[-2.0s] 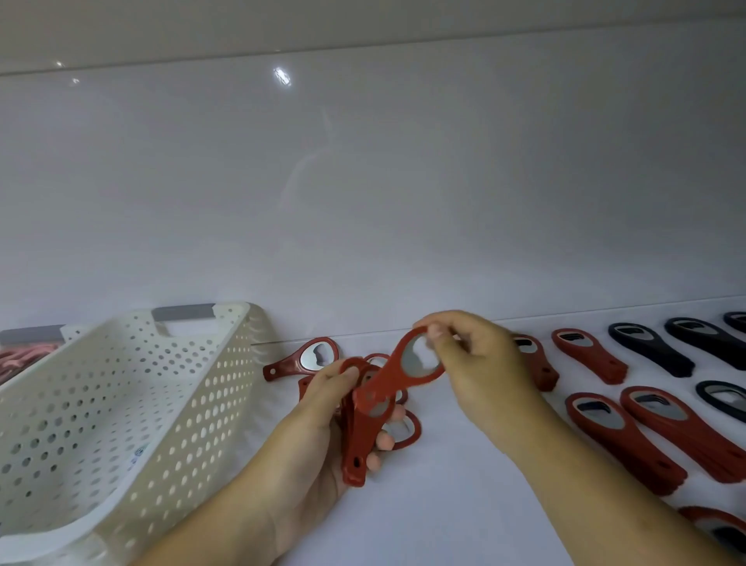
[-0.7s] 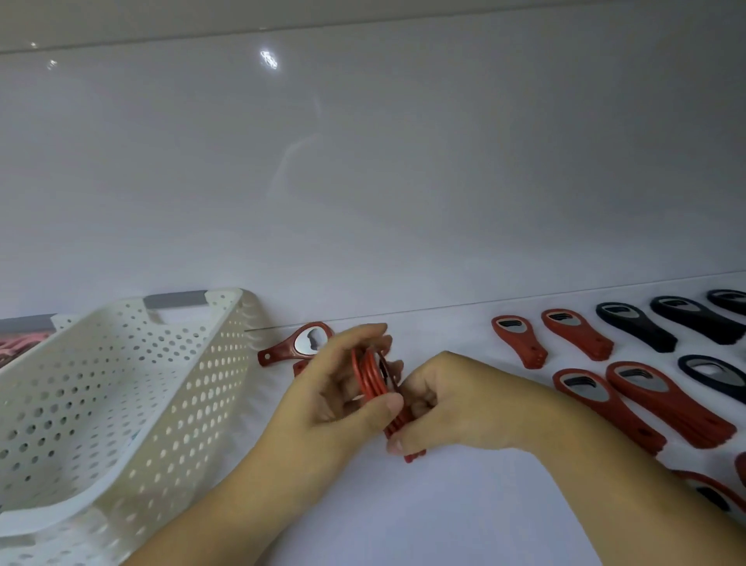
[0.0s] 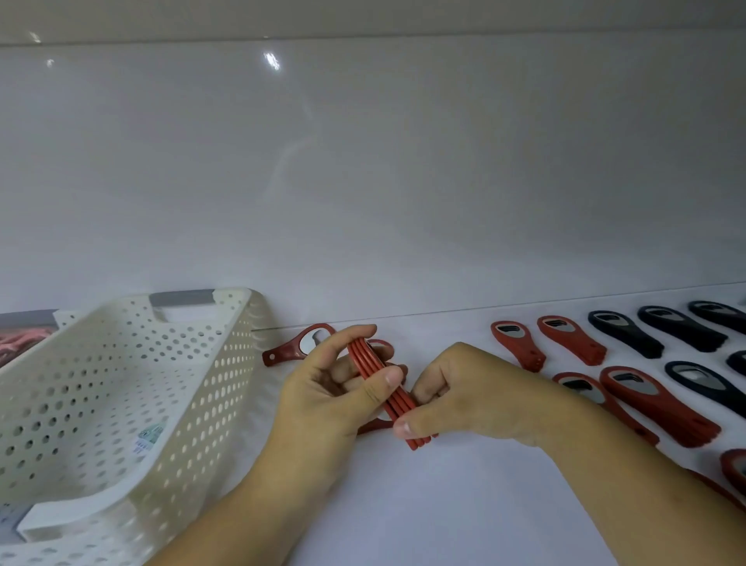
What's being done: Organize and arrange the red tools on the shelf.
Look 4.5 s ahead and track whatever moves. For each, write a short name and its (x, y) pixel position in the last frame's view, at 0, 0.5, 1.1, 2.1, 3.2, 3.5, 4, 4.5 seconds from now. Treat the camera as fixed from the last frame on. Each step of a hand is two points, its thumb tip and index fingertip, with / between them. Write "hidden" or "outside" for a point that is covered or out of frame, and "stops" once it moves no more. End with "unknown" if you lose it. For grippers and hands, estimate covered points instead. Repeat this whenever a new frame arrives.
stack of red bottle openers: (387, 392) (433, 352) (471, 343) stops
red bottle opener: (379, 379) (379, 379) (379, 379) (371, 394) (381, 370) (360, 359) (360, 349) hidden
red bottle opener: (375, 426) (375, 426) (375, 426) (375, 426) (375, 426) (400, 400) (388, 372) hidden
left hand: (396, 384)/(384, 330) (375, 362)/(368, 348) (450, 431)/(455, 446) (332, 358)/(339, 365) (378, 384)/(395, 390) (363, 378)/(380, 384) (361, 362)/(393, 370) (337, 352)/(351, 346)
right hand: (384, 431)/(421, 419) (431, 379)/(464, 374) (475, 362)/(492, 350) (368, 415)/(383, 365) (397, 335)/(393, 338) (392, 408)/(411, 384) (398, 332)/(399, 335) (402, 351)/(399, 348)

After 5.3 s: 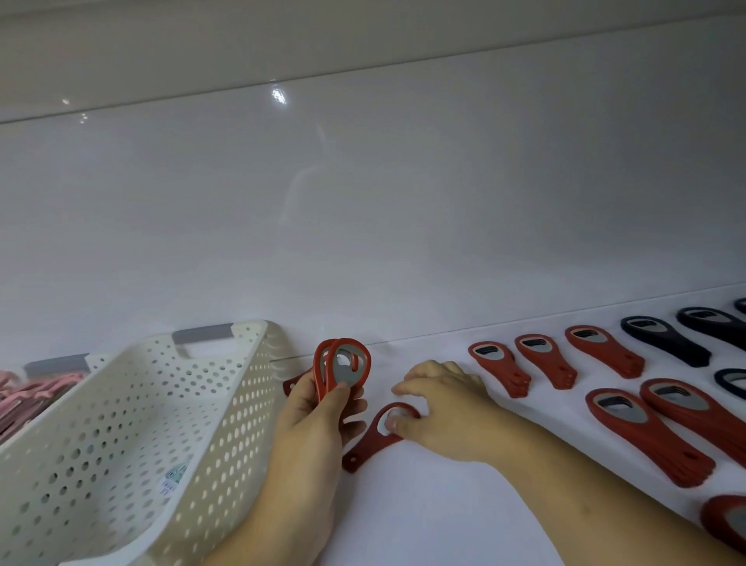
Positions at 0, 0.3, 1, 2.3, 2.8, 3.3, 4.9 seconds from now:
red bottle opener: (382, 433) (392, 425) (329, 370) hidden hidden hidden hidden
red bottle opener: (295, 383) (295, 383) (295, 383) (353, 371) hidden hidden hidden
stack of red bottle openers: (342, 376) (341, 378) (339, 378) (331, 385) (321, 376) (311, 368) (378, 406)
left hand: (344, 383)/(357, 367) (345, 386)/(360, 378) (356, 381)/(351, 362) (353, 388)/(340, 363) unknown
right hand: (381, 410)/(383, 378) (395, 398)/(400, 399) (422, 371)/(417, 381) (377, 331)/(368, 344) unknown

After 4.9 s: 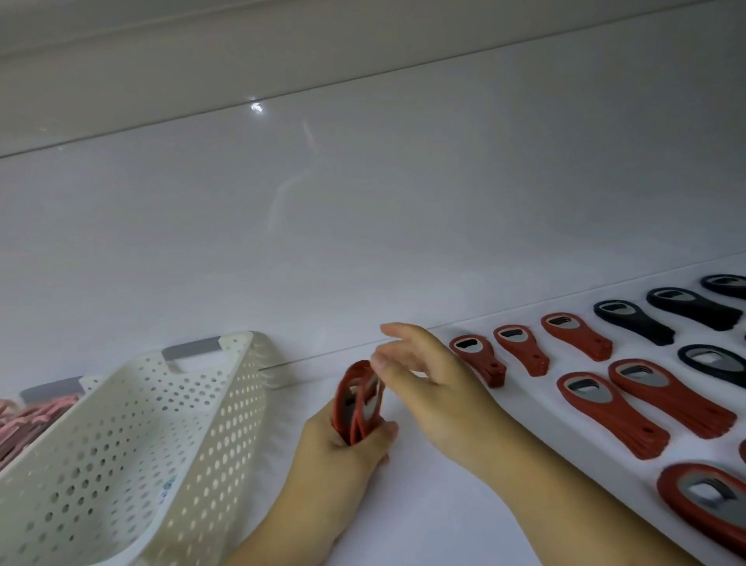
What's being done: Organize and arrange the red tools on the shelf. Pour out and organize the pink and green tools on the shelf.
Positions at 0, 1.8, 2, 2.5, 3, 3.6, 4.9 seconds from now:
stack of red bottle openers: (358, 406) (383, 432) (382, 437) (350, 458) (502, 469) (536, 444) hidden
white perforated basket: (140, 449) (140, 449) (140, 449) (140, 449) (140, 449) (140, 449) (104, 510)
white perforated basket: (33, 417) (33, 417) (33, 417) (33, 417) hidden hidden outside
bunch of pink peelers: (28, 425) (28, 425) (28, 425) (28, 425) hidden hidden outside
left hand: (402, 421)/(405, 386) (420, 459)/(406, 369) (437, 476)/(412, 382) (365, 395)/(372, 374) (437, 437)/(440, 425) (438, 467)/(452, 465) outside
right hand: (369, 355)/(370, 327) (370, 490)/(379, 476) (372, 490)/(376, 466) (362, 474)/(399, 481) (515, 485)/(559, 460) (515, 449)/(564, 429) outside/(127, 536)

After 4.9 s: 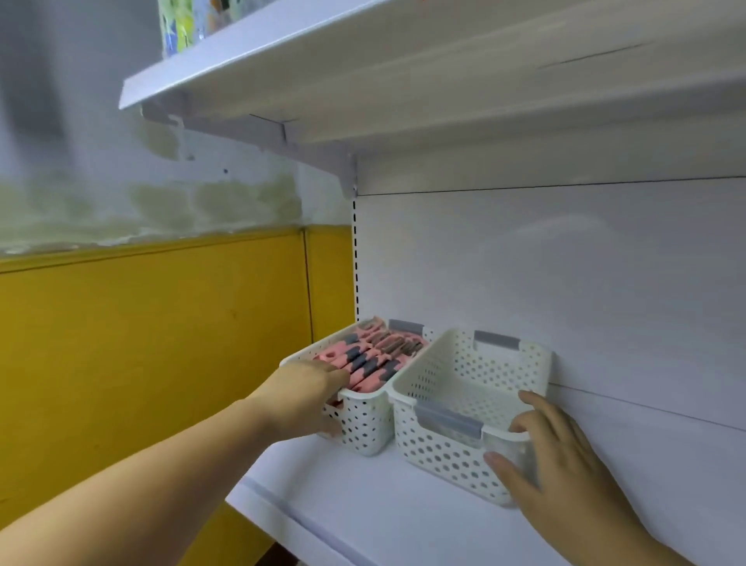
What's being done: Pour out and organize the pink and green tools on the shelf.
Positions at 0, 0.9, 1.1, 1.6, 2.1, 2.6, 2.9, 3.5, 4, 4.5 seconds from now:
white perforated basket: (469, 411) (346, 372) (347, 388) (343, 374) stops
white perforated basket: (359, 383) (230, 277) (283, 290) (600, 453) (571, 430) (541, 413) (569, 415) (690, 448) outside (537, 398)
bunch of blue peelers: hidden hidden hidden hidden hidden (509, 443) (566, 459) (588, 487) (648, 510) (522, 494)
bunch of green peelers: hidden hidden hidden (661, 436) (554, 409) (487, 393) (508, 430) (498, 461) (492, 436) (425, 403)
bunch of pink peelers: (367, 354) (228, 239) (288, 240) (597, 392) (537, 394) (469, 445) (480, 468) (464, 476) (399, 430) (399, 430)
left hand: (352, 425)/(360, 383) (212, 310)/(164, 277) (257, 327)/(215, 287) (643, 549)/(581, 469) (515, 354)/(516, 341) (485, 376)/(489, 363) (508, 405)/(500, 378) (494, 417)/(476, 361) outside/(643, 530) (518, 510)/(543, 456)
right hand: (482, 446)/(503, 432) (330, 384)/(355, 364) (372, 352)/(392, 321) (682, 435)/(629, 441) (634, 379)/(634, 385) (514, 429)/(569, 373) (564, 440)/(585, 358) (691, 478)/(721, 383) outside (561, 438)/(545, 355)

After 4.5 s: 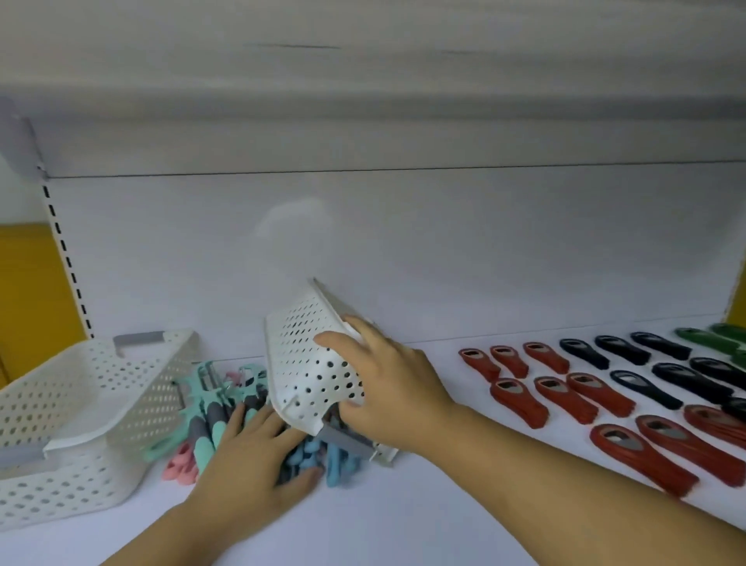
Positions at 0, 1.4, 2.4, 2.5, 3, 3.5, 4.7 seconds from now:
white perforated basket: (321, 368) (63, 305) (107, 388) stops
bunch of blue peelers: (323, 457) (323, 417) (410, 394) (420, 390) (425, 391) (413, 390) (429, 390)
bunch of green peelers: (212, 418) (239, 424) stops
left hand: (322, 474)/(334, 415) (6, 368)/(8, 369) (388, 432)/(380, 396) (404, 434)/(398, 387) (410, 441)/(435, 419) (414, 412)/(396, 374) (459, 435)/(431, 360)
right hand: (343, 395)/(318, 327) (296, 388)/(300, 332) (412, 397)/(421, 386) (420, 394)/(429, 383) (421, 381)/(433, 367) (399, 391)/(420, 355) (433, 374)/(434, 364)

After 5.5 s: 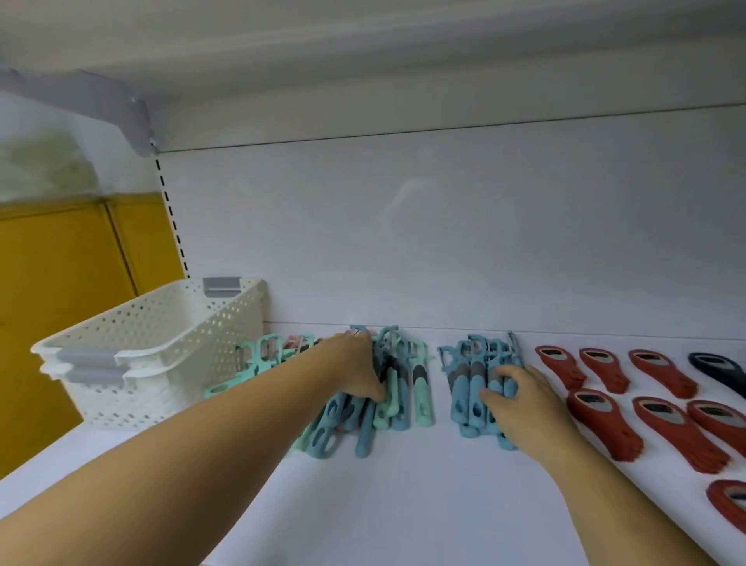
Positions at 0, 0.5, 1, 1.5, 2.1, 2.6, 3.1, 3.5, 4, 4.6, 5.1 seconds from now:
bunch of blue peelers: (480, 387) (481, 385) (481, 386) (488, 386) (488, 389) (479, 384) (474, 386) (479, 391) (463, 388) (485, 387) (471, 388)
handful of blue peelers: (347, 403) (353, 394) (326, 340) (474, 374) hidden hidden hidden hidden hidden hidden hidden
left hand: (383, 396)/(368, 344) (374, 389)/(363, 345) (344, 335)/(348, 306) (489, 349)/(465, 312) (470, 375)/(468, 381) (413, 370)/(411, 370) (403, 362)/(397, 361) (450, 337)/(452, 343) (405, 370)/(407, 375) (490, 366)/(475, 377) (427, 366)/(430, 363)
right hand: (483, 385)/(490, 367) (490, 385)/(493, 366) (489, 385)/(492, 364) (490, 360)/(492, 347) (489, 375)/(506, 346) (490, 374)/(502, 348) (491, 380)/(503, 346) (491, 355)/(501, 337) (488, 368)/(504, 341) (500, 365)/(500, 362) (498, 373)/(507, 349)

